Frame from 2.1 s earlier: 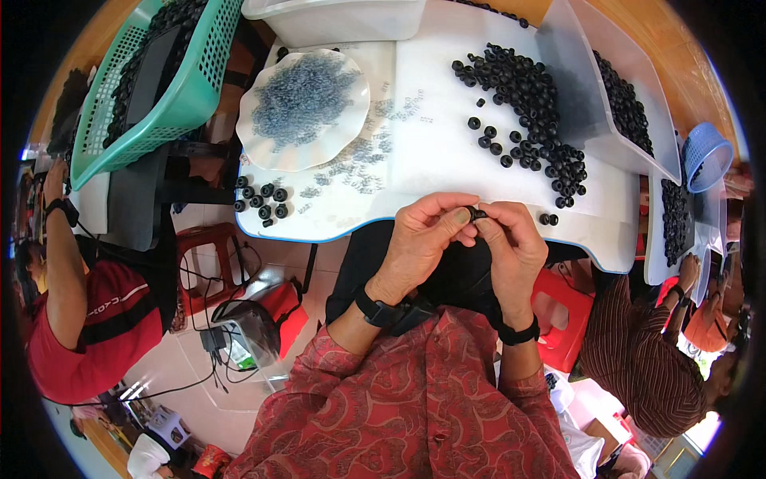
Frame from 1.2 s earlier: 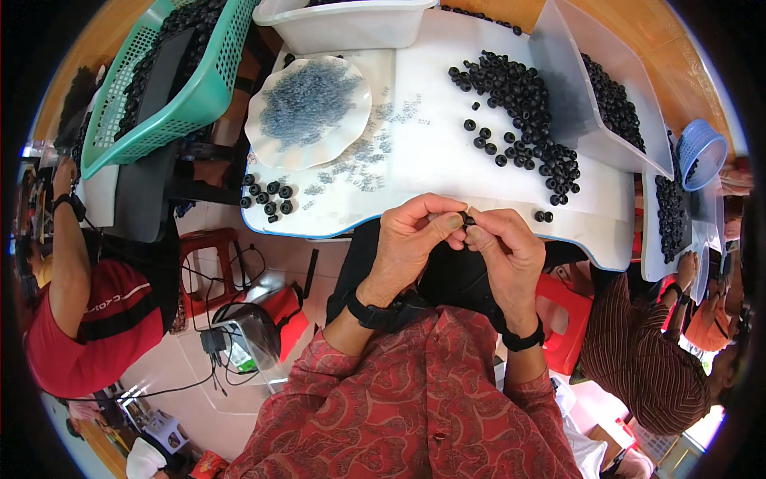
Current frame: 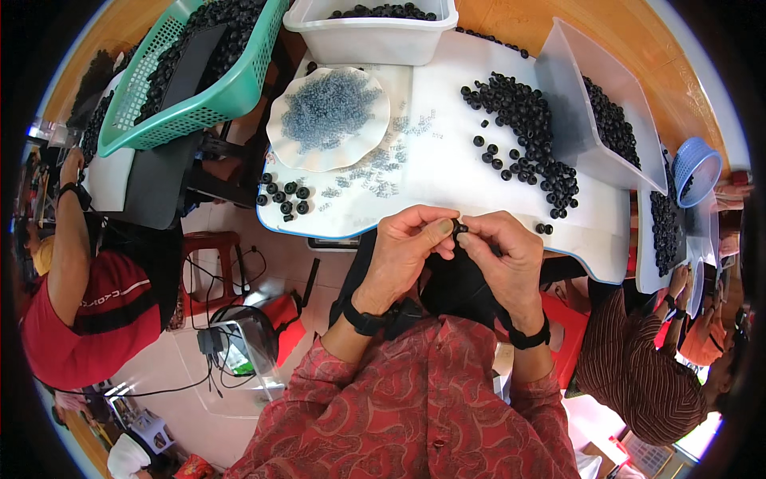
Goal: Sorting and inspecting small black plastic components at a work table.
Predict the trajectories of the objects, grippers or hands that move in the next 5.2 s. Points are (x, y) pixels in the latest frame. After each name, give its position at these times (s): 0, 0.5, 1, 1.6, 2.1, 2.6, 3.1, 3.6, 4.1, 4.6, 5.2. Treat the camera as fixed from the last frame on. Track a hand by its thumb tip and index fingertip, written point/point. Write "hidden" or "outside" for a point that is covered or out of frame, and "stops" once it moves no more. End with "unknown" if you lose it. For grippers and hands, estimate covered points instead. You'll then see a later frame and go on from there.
round black plastic shell: (456, 226) (450, 221) (443, 211) (439, 197) (448, 198) (442, 202) stops
small black plastic plunger: (463, 229) (456, 223) (448, 213) (445, 202) (453, 199) (472, 198) (464, 203) (459, 202) (455, 204) (450, 206) (448, 207)
left hand: (447, 224)/(455, 213) (441, 220)/(448, 208) (435, 210)/(442, 200) (431, 194)/(436, 186) (439, 195)/(446, 187) (427, 196)/(446, 187) (428, 198)/(444, 190) (425, 199)/(440, 189) (426, 200)/(442, 192) stops
right hand: (469, 236)/(470, 224) (464, 228)/(463, 217) (455, 221)/(455, 210) (445, 208)/(447, 199) (461, 204)/(458, 191) (473, 206)/(471, 194) (467, 211)/(468, 200) (467, 209)/(462, 195) (461, 211)/(463, 201) stops

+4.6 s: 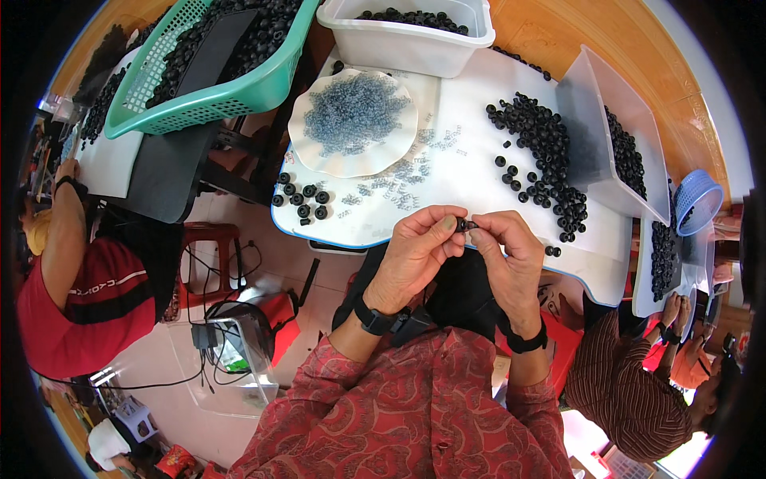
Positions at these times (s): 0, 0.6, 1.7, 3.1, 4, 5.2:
left hand: (447, 218)/(462, 211) (449, 222)/(462, 212) (449, 225)/(456, 217) (454, 213)/(462, 204) (462, 200)/(463, 196) (452, 197)/(460, 187)
right hand: (477, 232)/(480, 220) (476, 231)/(478, 221) (469, 234)/(470, 224) (471, 221)/(472, 214) (485, 203)/(478, 191) (486, 195)/(492, 172)

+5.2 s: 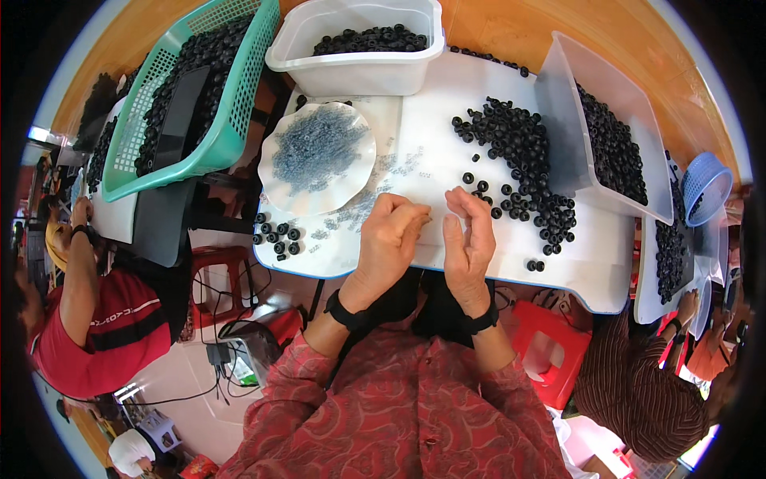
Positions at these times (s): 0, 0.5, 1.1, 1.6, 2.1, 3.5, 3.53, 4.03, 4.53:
round black plastic shell: hidden (429, 219) (392, 82) hidden hidden hidden hidden hidden hidden
round black plastic shell: (468, 178) (468, 178) (468, 178) (468, 178) (468, 178) (451, 218) (449, 220) (440, 240) (438, 249)
left hand: (420, 221)/(427, 211) (420, 215)/(428, 210) (386, 76)/(392, 78) (424, 154)/(426, 149) (420, 175)/(416, 171) (414, 239)/(420, 231) (414, 238)/(420, 231) (422, 236)/(430, 232) (425, 245)/(431, 241)
right hand: (450, 219)/(457, 192) (440, 226)/(441, 219) (436, 234)/(439, 233) (436, 232)/(439, 233) (435, 233)/(437, 232) (454, 225)/(459, 210) (454, 227)/(459, 211) (443, 249)/(452, 229) (441, 257)/(450, 240)

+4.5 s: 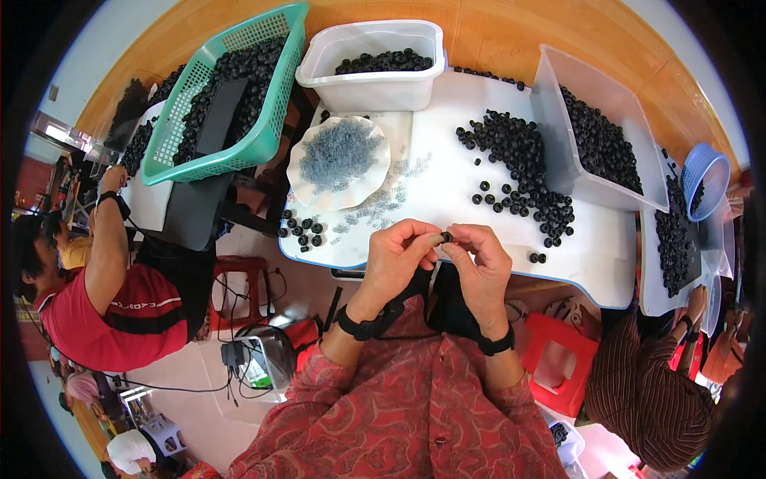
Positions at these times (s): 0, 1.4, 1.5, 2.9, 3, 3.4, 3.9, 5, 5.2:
small black plastic plunger: (478, 162) (478, 162) (478, 162) (461, 226) (461, 227) (467, 232) (461, 237) (452, 242) (451, 242)
right hand: (448, 246)/(456, 229) (479, 219)/(476, 200) (481, 213)/(478, 194) (461, 235)/(463, 214) (462, 235)/(463, 215) (472, 237)/(466, 225) (465, 246)/(464, 233) (454, 251)/(455, 238) (454, 252)/(455, 237)

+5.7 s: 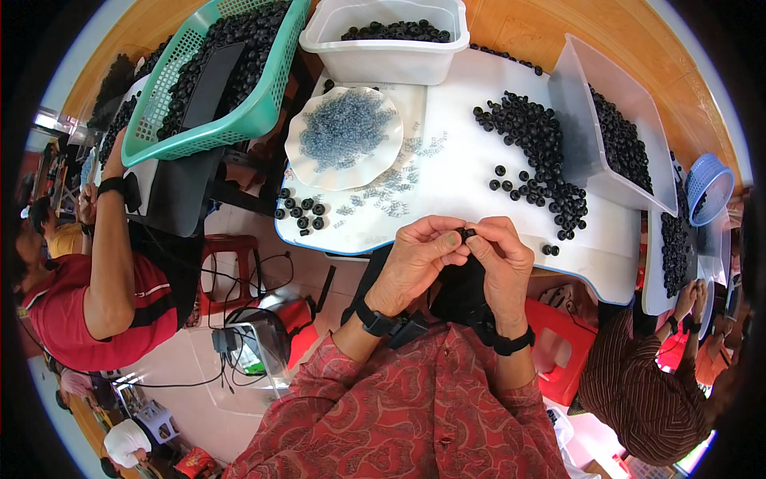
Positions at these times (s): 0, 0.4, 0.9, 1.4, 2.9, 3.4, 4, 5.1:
round black plastic shell: (461, 235) (462, 235) (460, 235) (461, 239) (455, 234) (453, 232) (454, 234) (444, 226)
left hand: (451, 235)/(461, 222) (454, 239)/(462, 221) (455, 238)/(459, 223) (453, 240)/(459, 228) (442, 235)/(453, 220) (440, 235)/(451, 219) (444, 237)/(451, 219) (431, 226)/(443, 214)

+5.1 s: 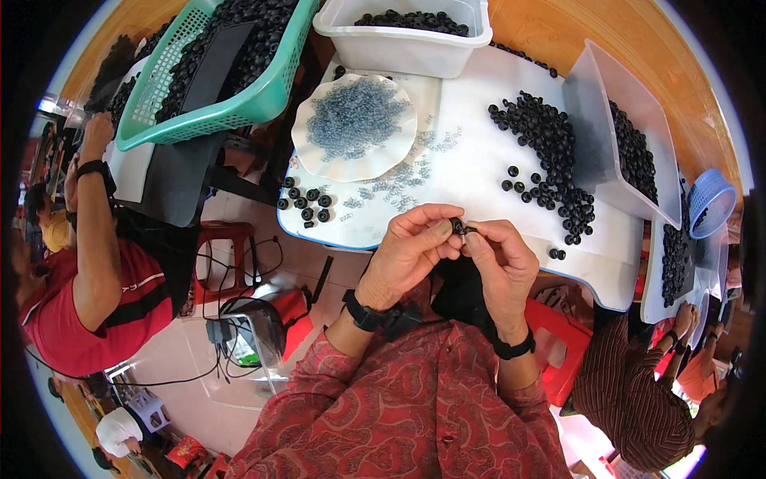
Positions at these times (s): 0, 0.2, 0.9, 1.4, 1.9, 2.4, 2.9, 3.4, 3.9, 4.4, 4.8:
small black plastic plunger: (469, 230) (464, 229) (453, 239) (462, 233) (460, 230) (459, 230) (458, 234) hidden hidden hidden hidden
left hand: (443, 224)/(456, 212) (439, 221)/(453, 210) (439, 232)/(449, 217) (434, 229)/(447, 214) (437, 230)/(448, 213) (440, 231)/(449, 213) (443, 232)/(451, 215) (445, 231)/(453, 221) (463, 199)/(466, 196) (463, 200)/(464, 197) (469, 207)/(471, 204)
right hand: (470, 241)/(471, 226) (468, 238)/(468, 223) (462, 244)/(459, 233) (463, 241)/(463, 226) (463, 237)/(464, 224) (462, 236)/(463, 224) (461, 237)/(463, 225) (461, 236)/(462, 227) (473, 206)/(474, 200) (480, 206)/(476, 203) (496, 208)/(493, 196)

